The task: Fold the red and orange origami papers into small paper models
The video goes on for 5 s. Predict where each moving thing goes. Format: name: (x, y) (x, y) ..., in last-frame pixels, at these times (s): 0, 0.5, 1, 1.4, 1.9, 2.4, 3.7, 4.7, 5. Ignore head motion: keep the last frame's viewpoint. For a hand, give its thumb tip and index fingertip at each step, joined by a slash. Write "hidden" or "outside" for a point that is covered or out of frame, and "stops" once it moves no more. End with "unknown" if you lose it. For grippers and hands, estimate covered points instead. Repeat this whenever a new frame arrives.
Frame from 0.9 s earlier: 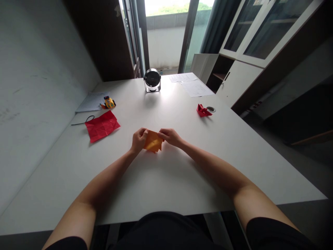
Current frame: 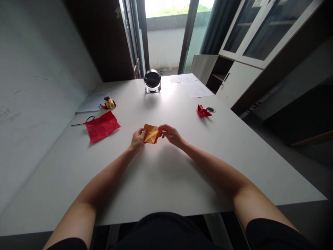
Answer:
orange origami paper: (151, 134) (153, 137) (156, 140) (158, 138) (158, 141) (156, 145) (156, 139) stops
left hand: (148, 129)/(148, 132) (149, 131)/(151, 133) (152, 133)/(154, 135) (155, 136)/(155, 137) (155, 137)/(154, 139) (153, 133)/(152, 140) (152, 133)/(153, 138) (149, 131)/(147, 139) (152, 133)/(154, 135)
right hand: (161, 131)/(159, 130) (159, 137)/(157, 135) (158, 135)/(160, 137) (159, 133)/(162, 135) (159, 134)/(162, 136) (156, 138)/(161, 141) (157, 138)/(155, 137) (163, 128)/(164, 133) (163, 127)/(164, 132)

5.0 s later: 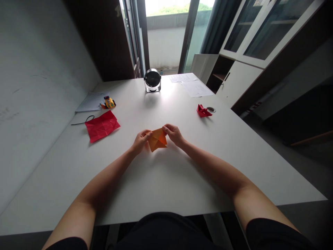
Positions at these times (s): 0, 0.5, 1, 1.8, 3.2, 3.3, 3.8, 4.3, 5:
orange origami paper: (158, 140) (163, 142) (155, 129) (157, 133) (154, 137) (154, 137) (154, 136) (157, 137) (161, 143)
left hand: (152, 132)/(153, 134) (159, 141)/(161, 141) (149, 131)/(149, 132) (150, 132)/(154, 133) (155, 136)/(155, 137) (154, 135)/(153, 138) (153, 133)/(154, 133) (155, 137)/(154, 139) (159, 140)/(160, 145)
right hand: (163, 127)/(164, 132) (162, 128)/(162, 133) (168, 123)/(162, 125) (162, 130)/(161, 132) (159, 136)/(160, 137) (158, 137)/(159, 138) (157, 137)/(157, 138) (158, 135)/(161, 137) (161, 130)/(165, 137)

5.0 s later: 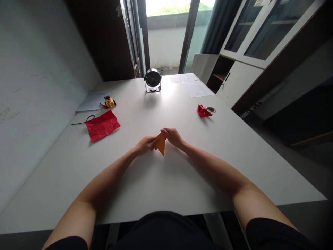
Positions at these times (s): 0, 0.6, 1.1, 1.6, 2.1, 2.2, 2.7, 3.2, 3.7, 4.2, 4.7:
orange origami paper: (161, 143) (159, 138) (159, 141) (158, 138) (159, 141) (158, 137) (154, 134) (155, 134) (156, 133) (155, 132) (158, 135)
left hand: (159, 140)/(160, 145) (155, 134)/(156, 138) (156, 135)/(158, 141) (156, 135)/(157, 138) (157, 137)/(156, 142) (154, 133)/(155, 139) (152, 132)/(155, 134) stops
right hand: (161, 130)/(165, 137) (157, 136)/(158, 139) (163, 127)/(166, 137) (158, 135)/(161, 140) (166, 124)/(170, 134) (167, 123)/(168, 133) (159, 134)/(160, 139) (158, 137)/(158, 139) (159, 134)/(159, 136) stops

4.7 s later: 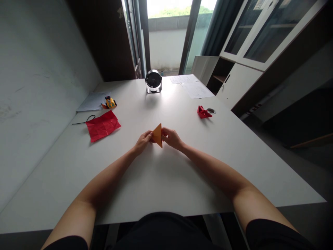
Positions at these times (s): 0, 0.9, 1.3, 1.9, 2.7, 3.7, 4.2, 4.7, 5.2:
orange origami paper: (158, 135) (159, 140) (158, 142) (155, 139) (155, 138) (158, 141) (155, 138) stops

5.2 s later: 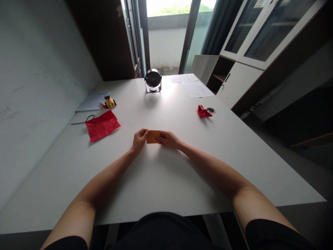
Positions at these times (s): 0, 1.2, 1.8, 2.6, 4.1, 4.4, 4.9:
orange origami paper: (153, 137) (155, 130) (155, 131) (155, 133) (158, 139) stops
left hand: (150, 131)/(150, 133) (151, 132)/(150, 131) (152, 133)/(152, 132) (151, 133)/(152, 130) (155, 136)/(156, 136) (150, 132)/(151, 133) (152, 133)/(154, 133)
right hand: (157, 139)/(158, 140) (161, 131)/(159, 130) (161, 132)/(159, 129) (160, 131)/(157, 127) (158, 134)/(159, 137) (159, 132)/(160, 137) (158, 134)/(162, 139)

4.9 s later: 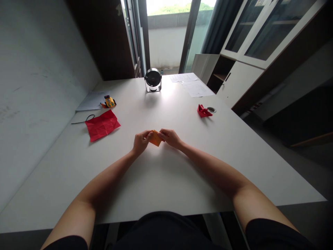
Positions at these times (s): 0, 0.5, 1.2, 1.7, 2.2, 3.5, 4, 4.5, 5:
orange origami paper: (156, 138) (156, 139) (155, 139) (157, 136) (158, 133) (157, 130) (154, 129) (155, 131) (154, 135)
right hand: (158, 134)/(162, 139) (158, 135)/(158, 138) (158, 138)/(163, 140) (161, 131)/(165, 137) (162, 130)/(163, 133) (159, 132)/(159, 133) (160, 132)/(160, 131) (160, 131)/(160, 131) (158, 133)/(157, 132)

